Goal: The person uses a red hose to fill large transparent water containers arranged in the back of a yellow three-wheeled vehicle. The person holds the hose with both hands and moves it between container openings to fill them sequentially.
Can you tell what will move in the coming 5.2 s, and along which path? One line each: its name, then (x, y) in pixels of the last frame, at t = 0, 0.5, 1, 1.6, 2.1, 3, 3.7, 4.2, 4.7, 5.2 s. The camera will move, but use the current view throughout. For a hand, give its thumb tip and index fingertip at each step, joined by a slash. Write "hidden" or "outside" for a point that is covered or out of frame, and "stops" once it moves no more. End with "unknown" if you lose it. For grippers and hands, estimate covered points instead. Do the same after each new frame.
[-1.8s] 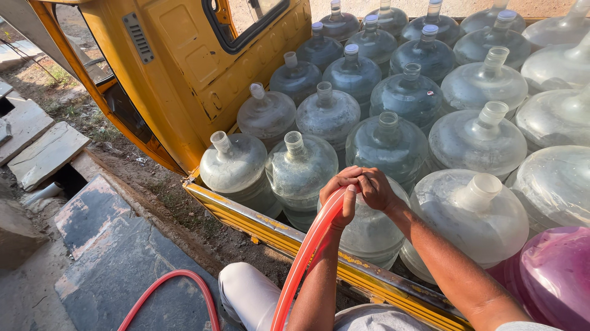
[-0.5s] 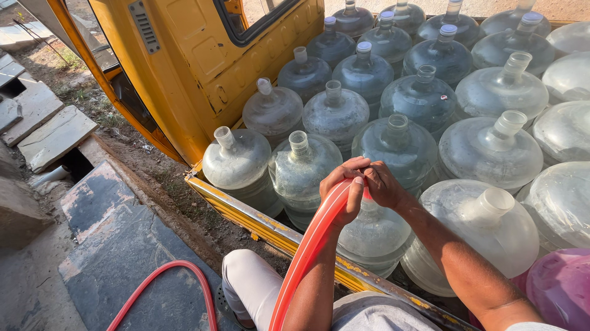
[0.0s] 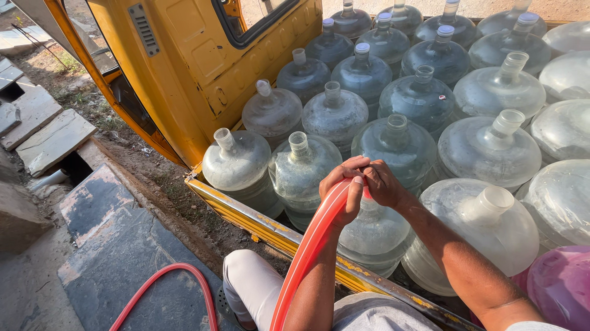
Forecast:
red hose: (310, 241) (310, 240) (309, 240) (310, 238) (308, 236) (273, 191) (269, 182) (277, 189) (278, 190) (278, 182)
left hand: (360, 177)/(361, 177) (361, 177)/(362, 176) (360, 176)/(361, 176) (360, 175)/(362, 175) (359, 174)/(360, 172) (304, 112)/(305, 111) (292, 120)/(284, 108) (294, 119)/(289, 111) stops
right hand: (362, 169)/(366, 179) (362, 174)/(365, 178) (362, 170)/(368, 178) (366, 168)/(366, 177) (362, 170)/(361, 174) (312, 106)/(312, 113) (287, 118)/(289, 131) (291, 128)/(295, 135) stops

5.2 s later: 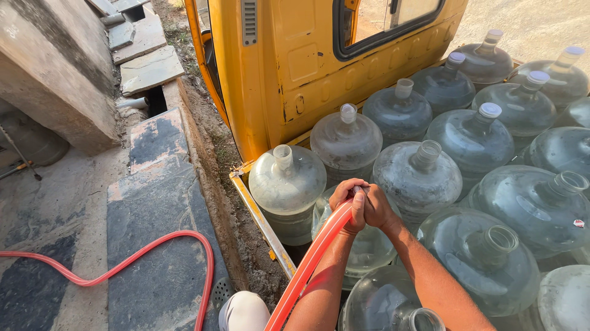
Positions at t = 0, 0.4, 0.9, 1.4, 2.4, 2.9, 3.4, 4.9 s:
red hose: (313, 255) (318, 246) stops

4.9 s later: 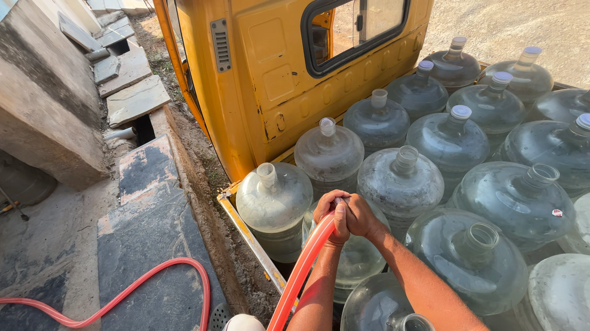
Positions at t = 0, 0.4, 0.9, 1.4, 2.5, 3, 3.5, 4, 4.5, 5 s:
left hand: (341, 205)/(341, 193) (341, 204)/(341, 192) (341, 206)/(342, 193) (341, 206)/(342, 193) (342, 204)/(342, 192) (341, 204)/(342, 192) (341, 203)/(342, 191) (341, 202)/(341, 190) (348, 235)/(330, 221) (376, 300)/(363, 277)

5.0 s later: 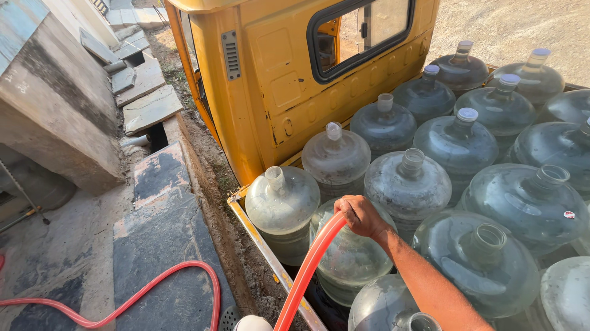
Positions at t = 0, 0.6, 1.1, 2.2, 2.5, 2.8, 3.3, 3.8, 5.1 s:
red hose: (309, 264) (309, 266) (309, 265) (305, 273) stops
left hand: (381, 302)/(368, 279) (396, 319)/(384, 298) (393, 304)/(382, 289) (345, 213)/(345, 197) stops

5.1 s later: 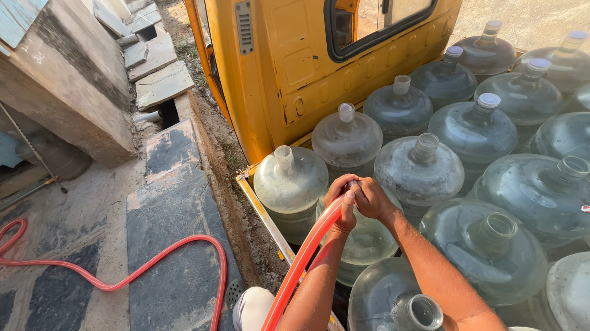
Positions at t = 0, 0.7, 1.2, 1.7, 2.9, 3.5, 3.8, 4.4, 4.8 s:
red hose: (308, 248) (309, 247) (309, 247) (309, 246) (332, 201) (360, 171) (363, 171) (380, 155) (379, 154)
left hand: (350, 191)/(353, 175) (351, 191)/(353, 175) (350, 191)/(352, 176) (351, 190)/(353, 175) (422, 106)/(425, 91) (445, 104)/(446, 92) (445, 110)/(447, 99) (443, 109)/(447, 103) (442, 110)/(445, 104)
right hand: (351, 183)/(350, 194) (351, 182)/(350, 193) (351, 182)/(350, 192) (352, 182)/(351, 191) (408, 110)/(412, 108) (441, 102)/(428, 115) (441, 111)/(431, 125) (443, 114)/(430, 129) (442, 115)/(428, 130)

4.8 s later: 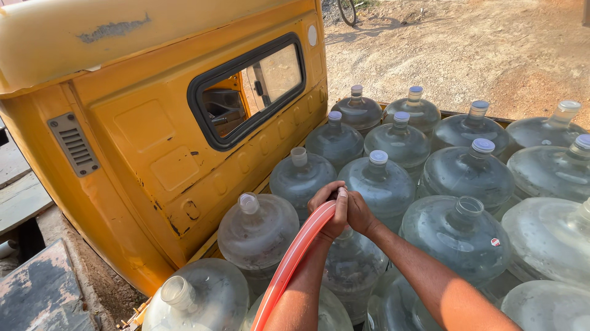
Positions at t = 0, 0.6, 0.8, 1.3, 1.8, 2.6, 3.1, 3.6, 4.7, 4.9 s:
red hose: (294, 253) (288, 264) stops

